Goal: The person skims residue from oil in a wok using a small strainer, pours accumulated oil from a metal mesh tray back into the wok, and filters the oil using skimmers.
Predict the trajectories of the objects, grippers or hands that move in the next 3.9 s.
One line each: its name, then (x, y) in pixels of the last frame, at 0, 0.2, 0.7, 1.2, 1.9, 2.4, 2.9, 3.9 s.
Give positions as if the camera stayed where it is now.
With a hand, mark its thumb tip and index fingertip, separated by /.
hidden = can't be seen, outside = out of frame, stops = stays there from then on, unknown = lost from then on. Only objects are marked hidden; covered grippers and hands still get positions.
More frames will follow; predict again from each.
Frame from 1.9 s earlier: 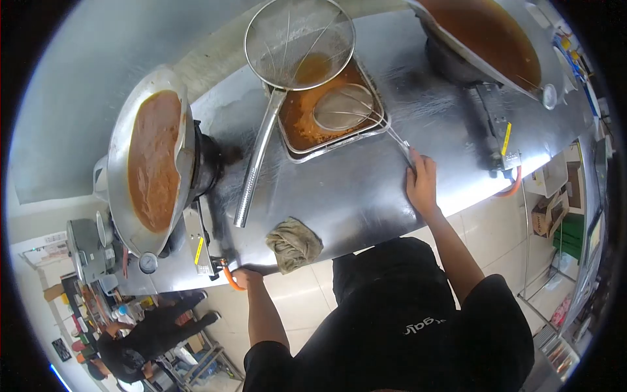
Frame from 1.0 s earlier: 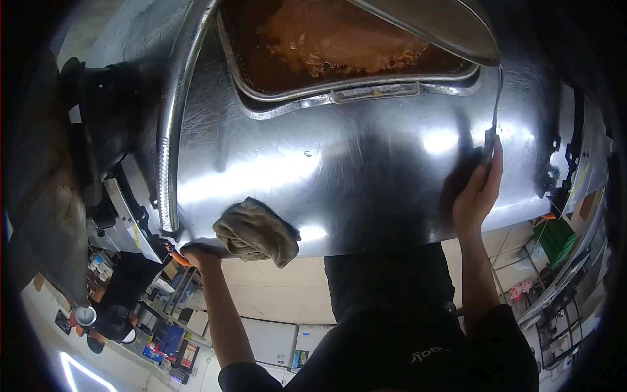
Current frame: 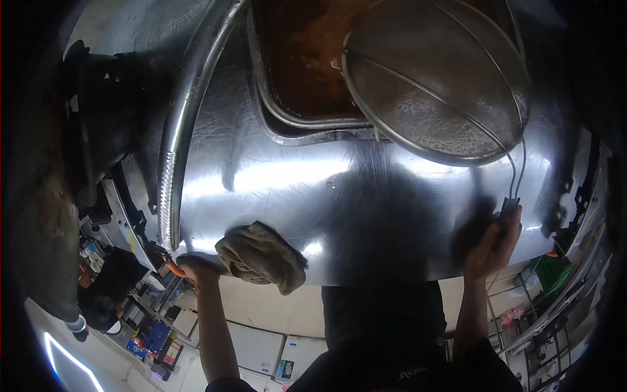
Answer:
small wire-handled mesh strainer: (439, 86) (437, 81) (462, 88) (472, 84) hidden hidden (41, 271) hidden

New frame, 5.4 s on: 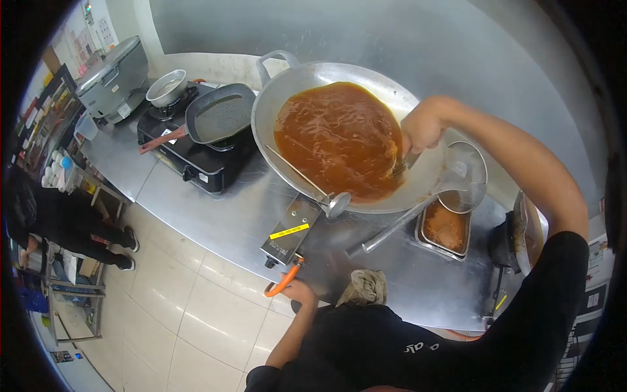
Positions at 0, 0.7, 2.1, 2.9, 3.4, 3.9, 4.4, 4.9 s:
small wire-handled mesh strainer: (388, 162) (316, 96) (384, 185) (509, 148) (482, 206) (473, 195) (486, 190) (494, 199)
left hand: (284, 273)/(282, 274) (284, 275)/(282, 274) (285, 273)/(283, 274) (290, 300)/(286, 302) (304, 324)/(297, 325) (322, 337)/(315, 338) (348, 339)/(347, 334) (392, 246)/(392, 225)
right hand: (419, 155)/(413, 156) (382, 100)/(372, 101) (462, 204)/(446, 198) (522, 219)/(519, 207) (493, 257)/(492, 246) (474, 232)/(470, 230) (486, 241)/(488, 232) (488, 246)/(490, 238)

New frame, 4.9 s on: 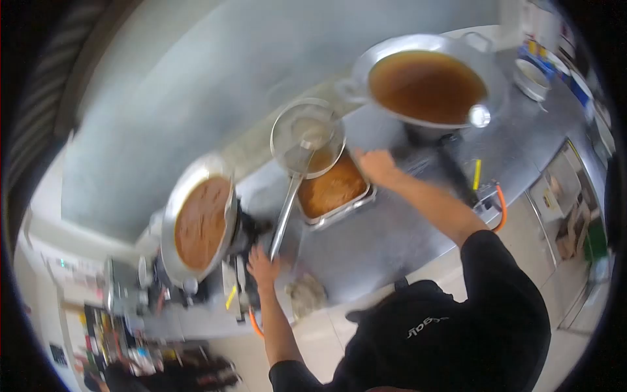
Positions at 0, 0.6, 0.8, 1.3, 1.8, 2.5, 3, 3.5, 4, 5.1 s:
small wire-handled mesh strainer: (312, 132) (313, 131) (313, 124) (319, 130) (316, 137) (317, 133) (307, 105) (280, 125) (200, 145) hidden
large long-handled mesh skimmer: (307, 141) (301, 141) (290, 135) (294, 130) (285, 123) (271, 110) (155, 125) (172, 196) (186, 210) (204, 214)
left hand: (278, 259)/(262, 248) (299, 257)/(296, 258) (294, 266)/(290, 263) (299, 280)/(293, 275) (307, 280)/(300, 275) (299, 279)/(291, 276) (229, 299)/(222, 292) (230, 322)/(228, 316) (214, 327)/(215, 316) (267, 295)/(277, 294)
right hand: (366, 164)/(362, 155) (367, 169)/(359, 160) (366, 167)/(357, 155) (377, 168)/(370, 159) (375, 168)/(367, 156) (378, 170)/(365, 156) (353, 157)/(346, 146) (336, 150)/(326, 138) (231, 197)/(223, 177) (325, 254)/(325, 251)

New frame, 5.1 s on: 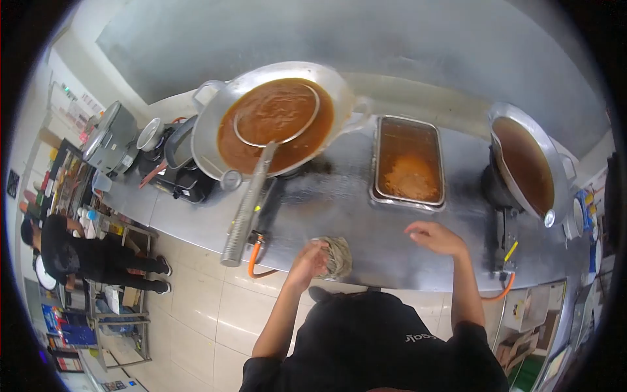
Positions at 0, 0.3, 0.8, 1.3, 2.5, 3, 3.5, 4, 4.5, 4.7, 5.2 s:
rectangular metal tray with mesh rack: (408, 162) (408, 162) (408, 162) (407, 164) (408, 165) (417, 162) (425, 163) (427, 159) (428, 155) (429, 152) (426, 147)
left hand: (318, 242)/(326, 245) (354, 230)/(356, 232) (365, 198)/(364, 199) (361, 161)/(370, 170) (369, 172)/(375, 178) (374, 170)/(379, 177) (375, 173)/(385, 179) (375, 173)/(383, 178) (374, 169)/(383, 175) (373, 169)/(381, 174) (367, 166)/(375, 170)
right hand: (412, 237)/(408, 234) (442, 237)/(441, 237) (448, 203)/(445, 207) (447, 180)/(443, 184) (450, 182)/(446, 190) (464, 178)/(460, 187) (478, 175)/(473, 186) (487, 171)/(482, 182) (492, 170)/(484, 176) (494, 168)/(485, 173) (493, 161)/(485, 167)

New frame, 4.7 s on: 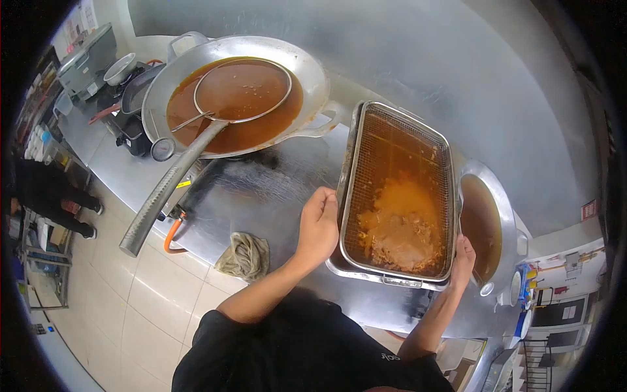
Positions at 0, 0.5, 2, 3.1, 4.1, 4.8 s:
rectangular metal tray with mesh rack: (401, 193) (397, 187) (360, 184) (353, 189) (338, 193) (333, 189)
left hand: (333, 195)/(340, 203) (327, 191)/(335, 198) (254, 222)/(267, 225) (234, 233)/(250, 236) (212, 234)/(227, 237) (205, 234)/(220, 234)
right hand: (463, 235)/(452, 236) (466, 229)/(454, 231) (464, 220)/(449, 219) (468, 217)/(452, 214) (469, 237)/(452, 233) (474, 233)/(456, 225)

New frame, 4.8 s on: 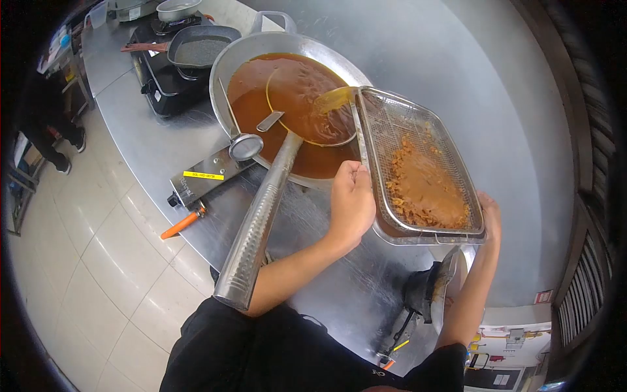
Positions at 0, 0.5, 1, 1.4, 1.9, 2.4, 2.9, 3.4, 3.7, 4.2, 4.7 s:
rectangular metal tray with mesh rack: (420, 167) (422, 165) (421, 164) (422, 161) (428, 156) (428, 164) (428, 165) (427, 159) stops
left hand: (363, 168)/(370, 173) (363, 164)/(371, 169) (363, 162)/(370, 167) (364, 157)/(369, 163) (399, 136)/(400, 145) (397, 140)/(400, 148) (402, 141)/(407, 148) (388, 149)/(393, 155) (377, 159)/(384, 163) (375, 159)/(381, 163) (400, 140)/(400, 148)
right hand: (478, 191)/(468, 192) (479, 189)/(469, 192) (481, 185)/(472, 188) (480, 187)/(470, 190) (469, 194)/(461, 197) (467, 198)/(461, 204) (468, 195)/(462, 198) (478, 182)/(468, 186) (479, 179)/(471, 186) (479, 178)/(472, 184) (465, 199)/(457, 201)

